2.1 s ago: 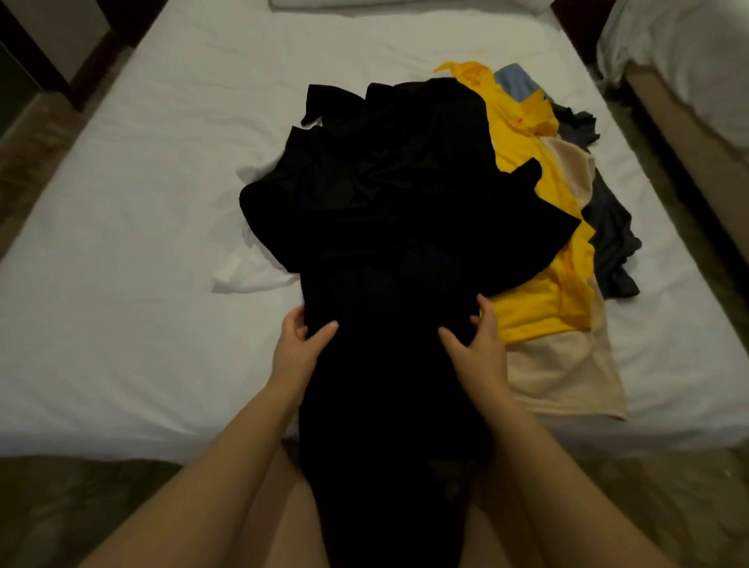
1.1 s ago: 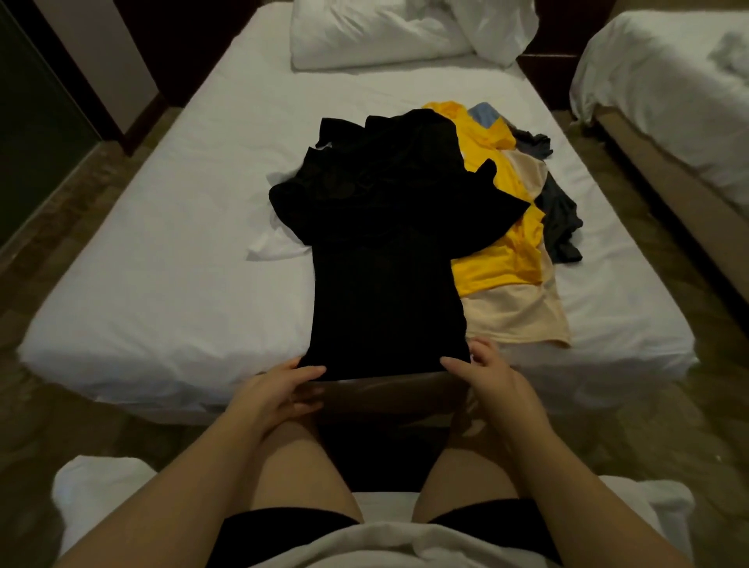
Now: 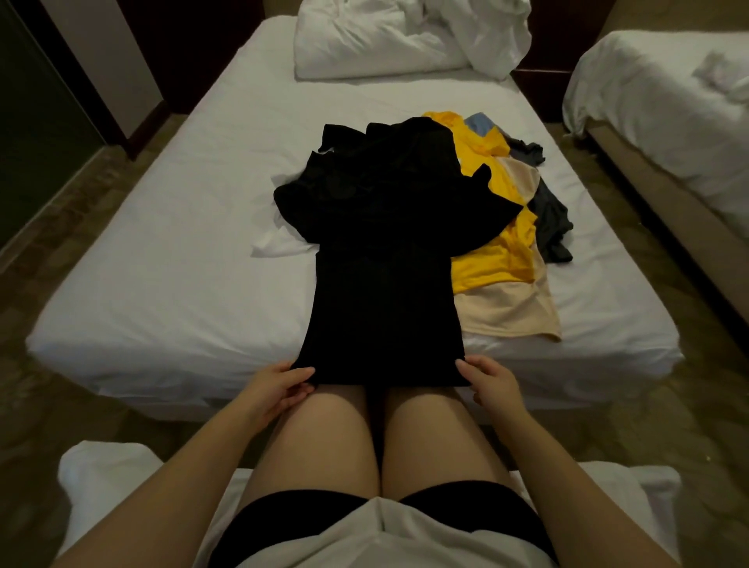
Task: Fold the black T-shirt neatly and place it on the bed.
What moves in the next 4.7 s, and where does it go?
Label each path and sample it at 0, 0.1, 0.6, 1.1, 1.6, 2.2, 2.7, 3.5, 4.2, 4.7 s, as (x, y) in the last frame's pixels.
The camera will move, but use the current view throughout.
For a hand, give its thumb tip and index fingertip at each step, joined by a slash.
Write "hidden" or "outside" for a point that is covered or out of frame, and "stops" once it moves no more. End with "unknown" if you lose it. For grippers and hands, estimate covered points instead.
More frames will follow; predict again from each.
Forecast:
black T-shirt: (383, 322) (382, 322) (378, 337) (372, 339) (372, 289) (381, 272) (379, 274) (618, 278) (595, 296) (564, 279)
left hand: (313, 371)/(316, 364) (313, 372)/(316, 367) (300, 385)/(302, 385) (293, 394)/(297, 386) (301, 262)/(304, 262) (320, 228)/(321, 238) (329, 236)/(326, 254) (563, 219)/(557, 222) (542, 254)/(524, 250) (515, 234)/(496, 226)
right hand: (460, 363)/(455, 362) (462, 359)/(459, 364) (453, 378)/(458, 365) (444, 400)/(434, 393) (445, 267)/(437, 264) (432, 241)/(433, 240) (430, 249)/(438, 267) (703, 285)/(690, 294) (658, 291)/(656, 301) (619, 280)/(617, 287)

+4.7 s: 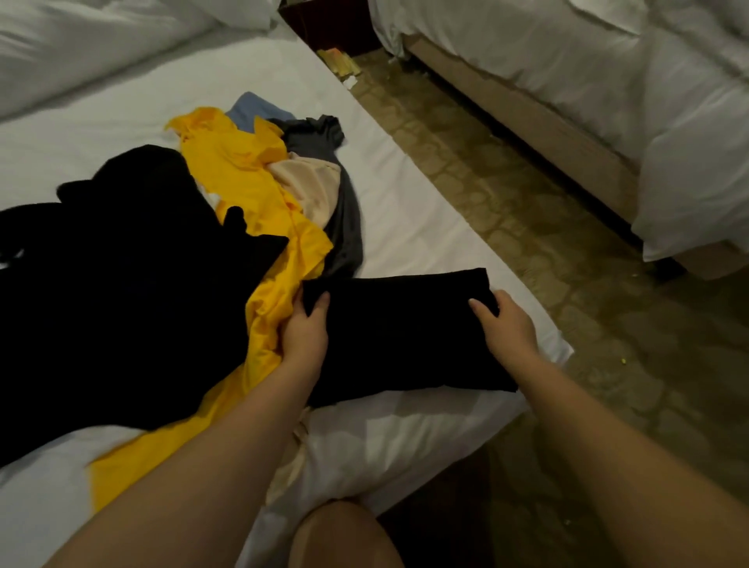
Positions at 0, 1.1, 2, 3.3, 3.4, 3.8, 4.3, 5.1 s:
black T-shirt: (405, 334) (387, 389) stops
black T-shirt: (123, 305) (123, 305) (25, 291) outside outside hidden hidden hidden
left hand: (323, 290)/(301, 280) (194, 324)/(185, 300) (176, 364)/(127, 322) unknown
right hand: (472, 296)/(475, 299) (290, 281)/(305, 255) (129, 249)/(113, 273) unknown

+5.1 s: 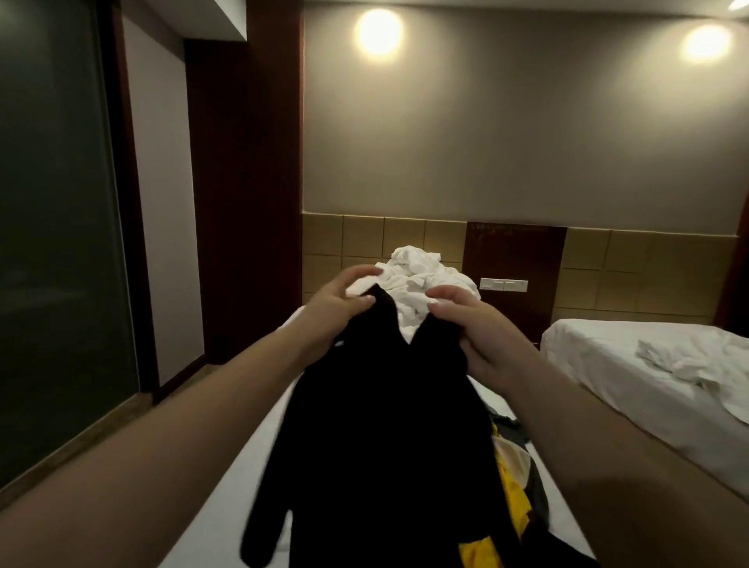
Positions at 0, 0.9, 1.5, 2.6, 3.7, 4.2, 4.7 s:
black T-shirt: (380, 457) (366, 412) (376, 416) (387, 438) (402, 495) outside outside
left hand: (377, 296)/(391, 277) (363, 289)/(374, 285) (316, 275)/(328, 277) (294, 266)/(311, 296) (339, 327)/(336, 345) (417, 387)/(427, 400) (413, 388)/(421, 400)
right hand: (422, 307)/(413, 294) (441, 326)/(429, 303) (469, 316)/(466, 319) (494, 299)/(482, 305) (502, 315)/(494, 326) (425, 401)/(418, 408) (416, 396)/(406, 404)

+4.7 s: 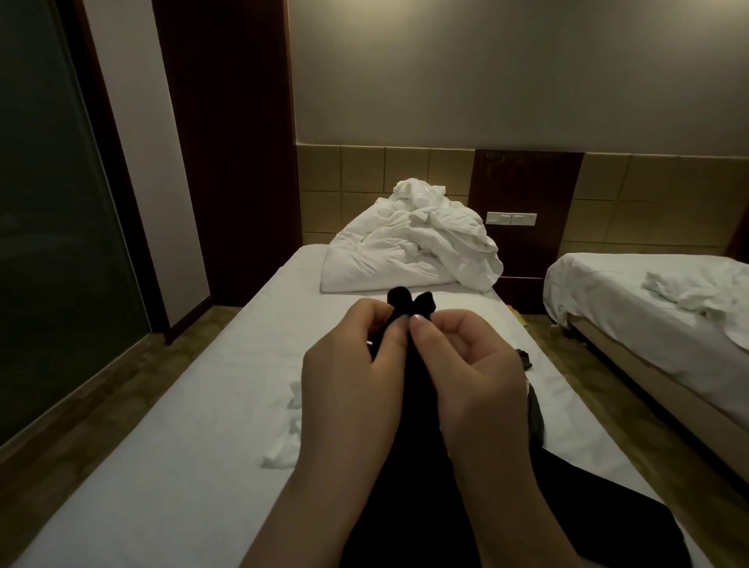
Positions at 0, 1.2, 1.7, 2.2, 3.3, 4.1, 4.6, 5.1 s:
black T-shirt: (412, 492) (380, 383) (401, 302) (446, 306) (464, 344) (483, 354) (509, 373) (509, 380)
left hand: (409, 310)/(419, 322) (410, 215)/(420, 204) (397, 148)/(370, 182) (411, 168)/(416, 179) (370, 228)/(406, 221) (403, 301)/(419, 291) (462, 318)/(470, 306) (485, 327)/(483, 319)
right hand: (413, 317)/(400, 326) (407, 205)/(410, 207) (425, 66)/(418, 74) (421, 76)/(421, 72) (453, 158)/(458, 145) (456, 187)/(461, 179) (463, 212)/(468, 205) (465, 225)/(474, 216)

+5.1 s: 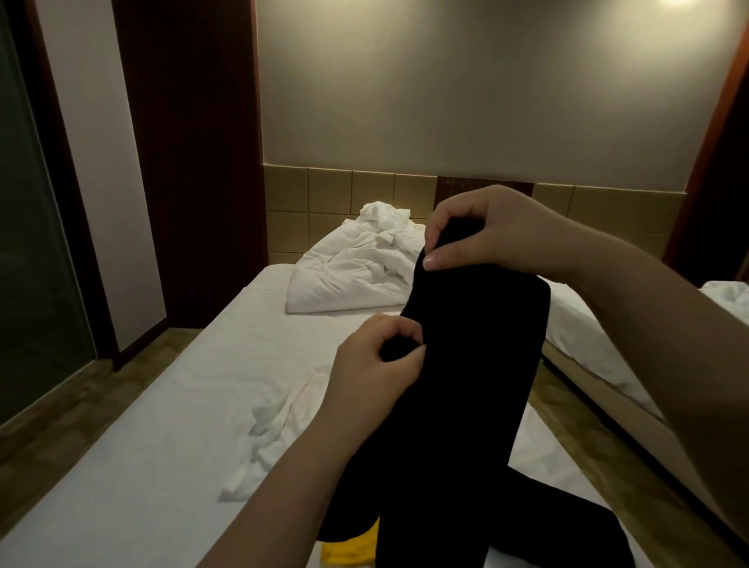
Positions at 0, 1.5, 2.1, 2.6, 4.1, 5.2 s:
black T-shirt: (456, 398) (458, 429) (471, 423) (463, 427) (423, 336) (460, 371)
left hand: (436, 349)/(435, 342) (397, 387)/(386, 409) (413, 390)/(424, 382) (399, 371)/(382, 386) (334, 213)/(343, 229) (389, 362)/(384, 371)
right hand: (417, 257)/(424, 249) (462, 270)/(468, 265) (454, 266)/(461, 258) (468, 281)/(469, 275) (472, 169)/(474, 169) (462, 200)/(464, 201)

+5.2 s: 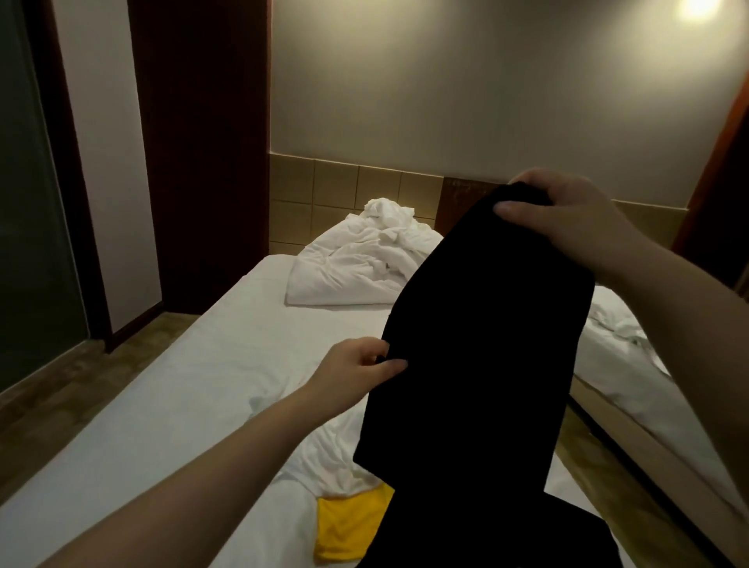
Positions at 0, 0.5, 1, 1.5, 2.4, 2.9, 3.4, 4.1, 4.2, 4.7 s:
black T-shirt: (480, 375) (482, 372) (433, 293) (405, 327) (417, 342) (389, 373) (417, 389) (389, 316) (395, 281) (401, 290)
left hand: (406, 361)/(398, 370) (342, 266)/(341, 281) (320, 219)/(327, 225) (271, 219)/(271, 229) (283, 243)/(278, 245) (247, 206)/(245, 211) (245, 192)/(250, 204) (290, 217)/(289, 223) (294, 186)/(293, 194) (277, 265)/(283, 265)
right hand: (494, 202)/(496, 202) (579, 260)/(579, 252) (525, 173)/(519, 163) (506, 180)/(509, 185) (506, 188)/(504, 183) (492, 229)/(516, 221) (545, 192)/(541, 189) (439, 179)/(452, 183) (446, 148)/(456, 152) (464, 234)/(475, 244)

